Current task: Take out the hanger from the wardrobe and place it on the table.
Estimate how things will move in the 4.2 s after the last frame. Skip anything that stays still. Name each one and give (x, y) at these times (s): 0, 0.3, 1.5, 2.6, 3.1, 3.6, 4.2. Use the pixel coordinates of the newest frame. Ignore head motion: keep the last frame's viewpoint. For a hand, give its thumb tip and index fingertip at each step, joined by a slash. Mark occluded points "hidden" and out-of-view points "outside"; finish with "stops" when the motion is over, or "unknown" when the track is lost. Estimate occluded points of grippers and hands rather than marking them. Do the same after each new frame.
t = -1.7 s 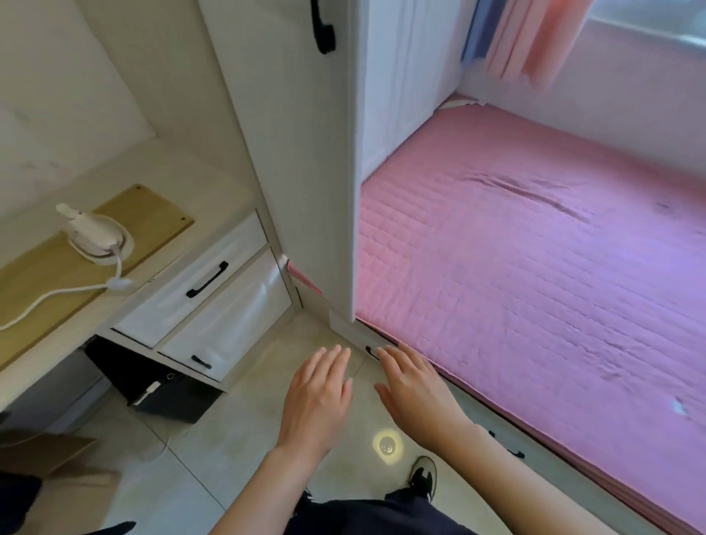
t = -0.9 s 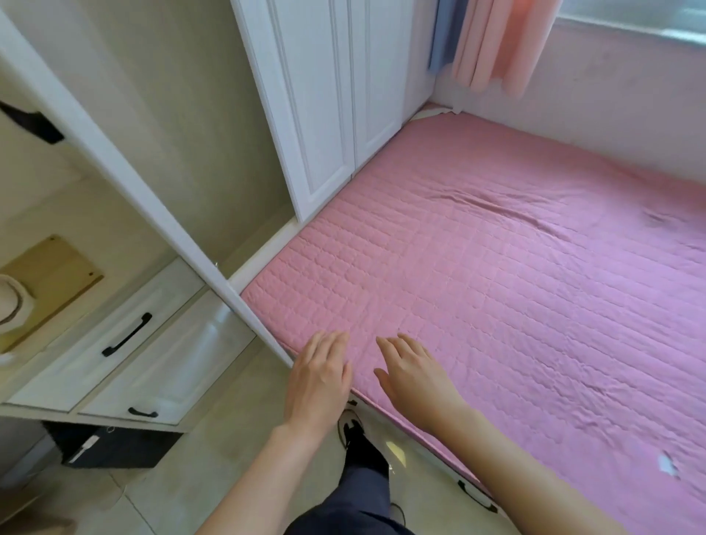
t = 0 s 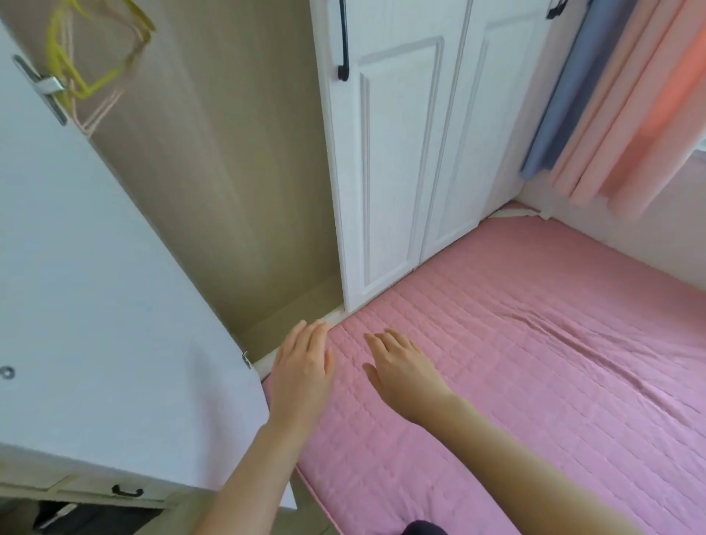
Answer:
bunch of pink and yellow hangers: (94, 61) (94, 61) (94, 61) (133, 88) (145, 80) (141, 63) (199, 110)
left hand: (325, 354)/(321, 330) (308, 291)/(301, 269) (94, 15)/outside (95, 23)/(99, 34) (95, 8)/(105, 11) outside (162, 36)/(165, 31)
right hand: (365, 362)/(368, 335) (356, 287)/(352, 263) (169, 72)/(178, 70) (106, 31)/(111, 33) (128, 16)/(130, 30) outside (206, 44)/(194, 58)

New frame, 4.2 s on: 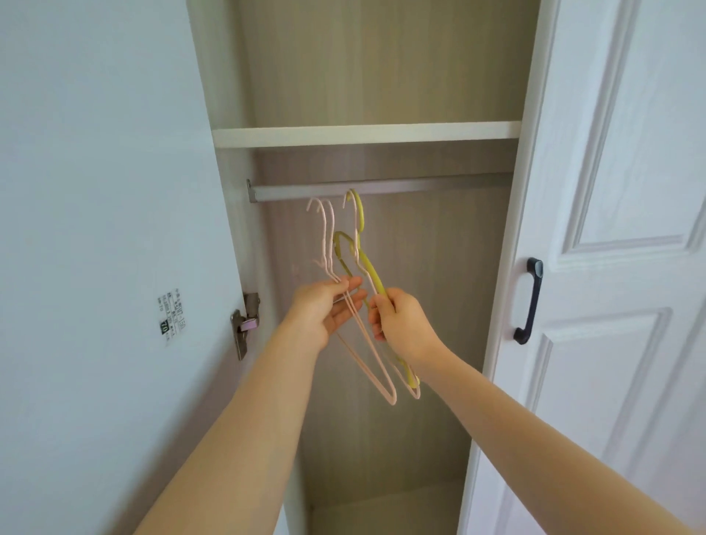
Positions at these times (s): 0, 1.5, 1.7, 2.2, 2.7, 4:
bunch of pink and yellow hangers: (362, 303) outside outside outside outside outside
white wardrobe door with black handle: (105, 243) (105, 243) (105, 243) (105, 243) (105, 243) (253, 381)
left hand: (350, 284)/(353, 280) outside outside outside outside outside
right hand: (383, 299)/(368, 308) outside outside outside unknown

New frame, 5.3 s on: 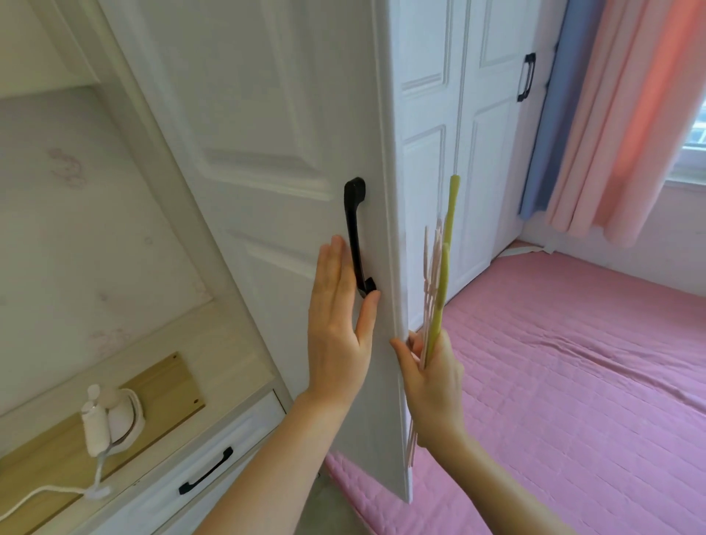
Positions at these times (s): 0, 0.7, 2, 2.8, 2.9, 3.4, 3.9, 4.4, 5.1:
bunch of pink and yellow hangers: (435, 309) (448, 231) (389, 182) (384, 184) (385, 184) (387, 207) (320, 285) (195, 423) (172, 441)
white wardrobe door with black handle: (298, 188) (321, 171) (270, 164) (268, 168) (270, 167) (285, 178) stops
left hand: (373, 289)/(345, 248) (389, 229)/(396, 195) (330, 214)/(342, 187) (322, 217)/(336, 191) (322, 219)/(335, 196) (356, 204)/(351, 179) (322, 288)/(308, 241) (192, 423)/(178, 381) (150, 380)/(161, 387)
right hand: (396, 339)/(407, 343) (421, 252)/(429, 253) (354, 210)/(367, 203) (348, 212)/(363, 201) (352, 213)/(364, 203) (360, 234)/(365, 229) (306, 332)/(311, 334) (211, 470)/(224, 472) (176, 464)/(184, 473)

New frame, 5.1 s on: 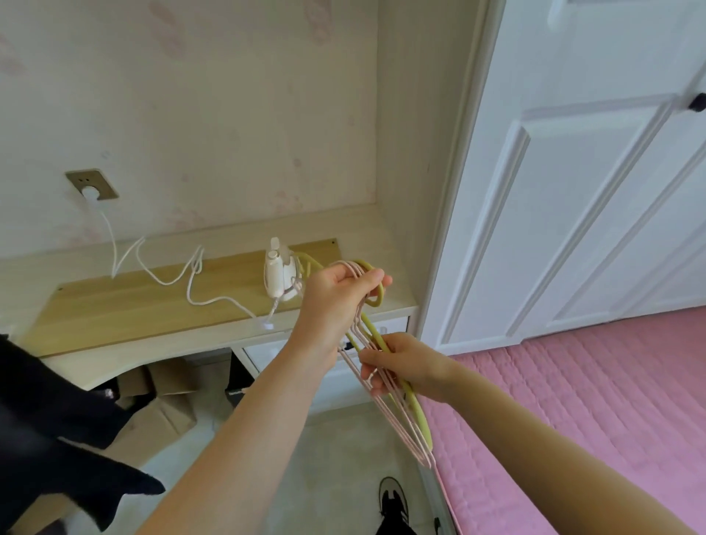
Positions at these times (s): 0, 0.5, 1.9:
bunch of pink and yellow hangers: (370, 336) (383, 257) (367, 244)
left hand: (377, 273)/(381, 284) (361, 208)/(366, 213) (325, 265)/(326, 262)
right hand: (358, 354)/(362, 366) (370, 267)/(363, 278) (362, 270)/(364, 274)

